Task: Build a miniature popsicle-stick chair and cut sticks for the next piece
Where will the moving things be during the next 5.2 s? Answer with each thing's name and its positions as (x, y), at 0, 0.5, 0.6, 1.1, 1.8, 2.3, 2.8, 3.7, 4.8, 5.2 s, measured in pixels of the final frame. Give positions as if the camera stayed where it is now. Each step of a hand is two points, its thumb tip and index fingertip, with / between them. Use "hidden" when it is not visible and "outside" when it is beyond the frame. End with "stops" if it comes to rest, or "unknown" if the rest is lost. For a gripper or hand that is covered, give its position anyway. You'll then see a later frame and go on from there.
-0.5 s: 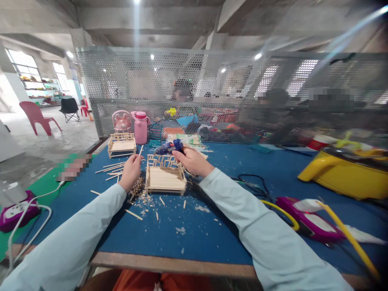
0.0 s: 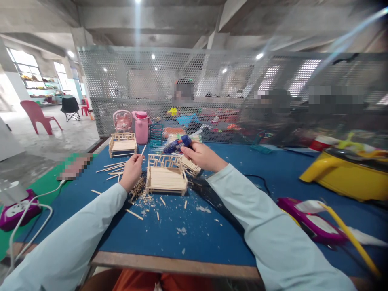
blue hot glue gun: (179, 144) (197, 141) (197, 146) hidden hidden hidden hidden hidden (195, 158) (195, 158)
thin wooden stick: (142, 153) (158, 149) (163, 148) (171, 151) (170, 153) (166, 153) stops
left hand: (144, 156)/(145, 159) (153, 153)/(157, 151) (158, 153)/(160, 152) (162, 153)/(164, 152) (162, 153)/(165, 153) (142, 150)/(144, 147) (152, 155)/(153, 154) (144, 153)/(146, 149) (150, 156)/(153, 155) (149, 155)/(151, 153)
right hand: (180, 148)/(180, 153) (195, 145)/(196, 141) (195, 150)/(197, 145) (180, 152)/(179, 152) (176, 155)/(178, 156) (178, 152)/(177, 155) (176, 154)/(176, 157) (185, 153)/(180, 152) (178, 157)/(177, 157) (181, 154)/(180, 151)

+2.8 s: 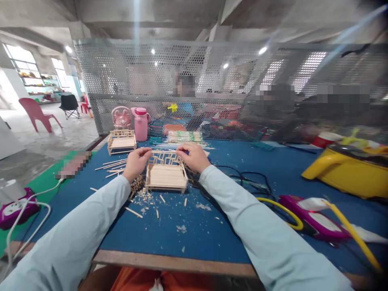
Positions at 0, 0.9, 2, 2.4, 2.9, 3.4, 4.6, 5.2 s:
thin wooden stick: (165, 150) (169, 151) (165, 150) (166, 151) (209, 147) (188, 167) (197, 162) (171, 151)
left hand: (151, 152)/(153, 151) (143, 150)/(145, 146) (150, 154)/(152, 153) (148, 152)/(150, 150) (132, 146)/(128, 143) (118, 148)/(118, 150) (144, 152)/(143, 149) (170, 153)/(169, 157)
right hand: (176, 151)/(176, 154) (186, 150)/(180, 149) (178, 154)/(177, 154) (181, 151)/(180, 148) (219, 138)/(217, 138) (193, 170)/(193, 173) (200, 155)/(195, 157) (173, 151)/(174, 155)

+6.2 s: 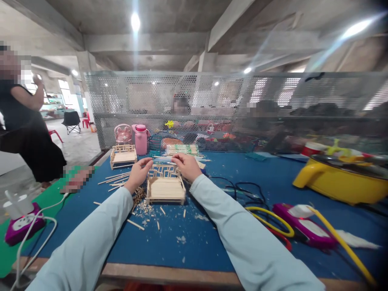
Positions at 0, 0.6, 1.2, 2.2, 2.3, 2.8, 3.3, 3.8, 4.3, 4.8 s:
thin wooden stick: (163, 162) (162, 160) (161, 162) (163, 165) (163, 165) (163, 165) (163, 164) (163, 165) (163, 165) (172, 163)
left hand: (152, 161)/(153, 160) (151, 159)/(152, 162) (145, 157)/(149, 160) (154, 163)/(155, 165) (155, 164)/(154, 165) (155, 164)/(155, 165) (151, 161)/(153, 166) (154, 163)/(154, 165) (153, 164)/(154, 165) (142, 156)/(147, 160)
right hand: (173, 159)/(171, 161) (170, 159)/(168, 161) (171, 163)/(170, 165) (173, 162)/(170, 163) (177, 162)/(171, 161) (173, 165)/(172, 166) (174, 164)/(173, 167) (174, 164)/(173, 167) (175, 165)/(172, 166) (182, 155)/(182, 158)

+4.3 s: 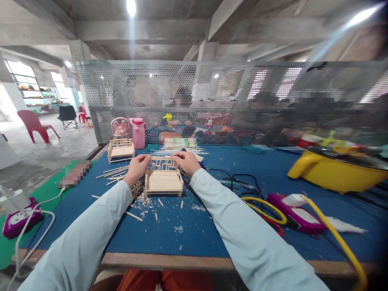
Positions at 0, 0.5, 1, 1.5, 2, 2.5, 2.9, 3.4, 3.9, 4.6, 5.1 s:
thin wooden stick: (161, 158) (170, 156) (174, 157) (171, 169) (171, 186) (171, 182) (172, 179) (172, 181) (168, 175) (174, 179) (174, 180)
blue-handled cutting pliers: hidden hidden hidden hidden (206, 198) (204, 191) (202, 168) (200, 183) (210, 177) (195, 183) (193, 183)
left hand: (151, 157)/(152, 159) (140, 149)/(145, 154) (151, 163)/(150, 162) (168, 167)/(172, 166) (176, 179)/(178, 183) (173, 177)/(171, 190) (183, 188)/(174, 190) (185, 190)/(176, 194) (171, 177)/(177, 185) (176, 180)/(181, 188) (176, 181)/(179, 191)
right hand: (173, 157)/(171, 159) (181, 148)/(180, 151) (184, 162)/(187, 165) (173, 167)/(174, 171) (229, 202)/(233, 206) (214, 198)/(214, 200) (217, 184)/(218, 191) (196, 210)/(179, 180) (200, 202)/(198, 159) (209, 201)/(184, 172) (210, 200)/(185, 172)

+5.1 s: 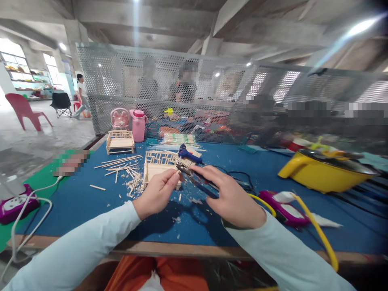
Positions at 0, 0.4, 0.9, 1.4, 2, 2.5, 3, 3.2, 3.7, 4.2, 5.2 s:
thin wooden stick: (176, 173) (176, 173) (175, 172) (176, 171) (180, 175) (192, 184) (164, 146) (161, 149) stops
blue-handled cutting pliers: (195, 176) (194, 176) (189, 177) (189, 175) (199, 187) (203, 196) stops
left hand: (179, 173)/(181, 184) (180, 175)/(181, 185) (178, 173)/(183, 182) (181, 170)/(181, 182) (182, 178)/(185, 183) (191, 185)/(194, 187) (141, 131)/(146, 132) (147, 141)/(151, 146) (158, 149)/(157, 152) (155, 146)/(156, 151) (152, 149)/(152, 151)
right hand: (210, 194)/(187, 166) (209, 195)/(185, 166) (200, 193)/(186, 163) (197, 191)/(183, 163) (198, 195)/(202, 177) (214, 195)/(201, 179) (174, 146)/(171, 148) (171, 150)/(169, 153) (174, 150)/(169, 148) (172, 151)/(170, 153) (171, 152)/(169, 154)

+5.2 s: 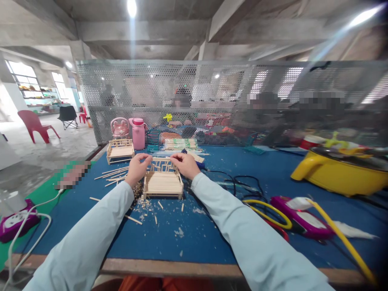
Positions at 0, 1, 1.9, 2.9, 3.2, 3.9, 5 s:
thin wooden stick: (161, 158) (162, 159) (160, 157) (161, 158) (166, 159) hidden (168, 174)
scissors with red and yellow handles: (264, 215) (264, 215) (264, 215) (264, 215) (264, 215) (247, 210) hidden
left hand: (151, 157)/(152, 159) (151, 157)/(152, 158) (148, 154)/(151, 155) (149, 155)/(150, 156) (161, 161)/(163, 152) (150, 156)/(144, 163) (175, 178)/(177, 183)
right hand: (171, 159)/(169, 161) (171, 161)/(170, 160) (171, 159)/(169, 160) (172, 158)/(170, 158) (173, 157)/(170, 157) (252, 216)/(247, 208) unknown

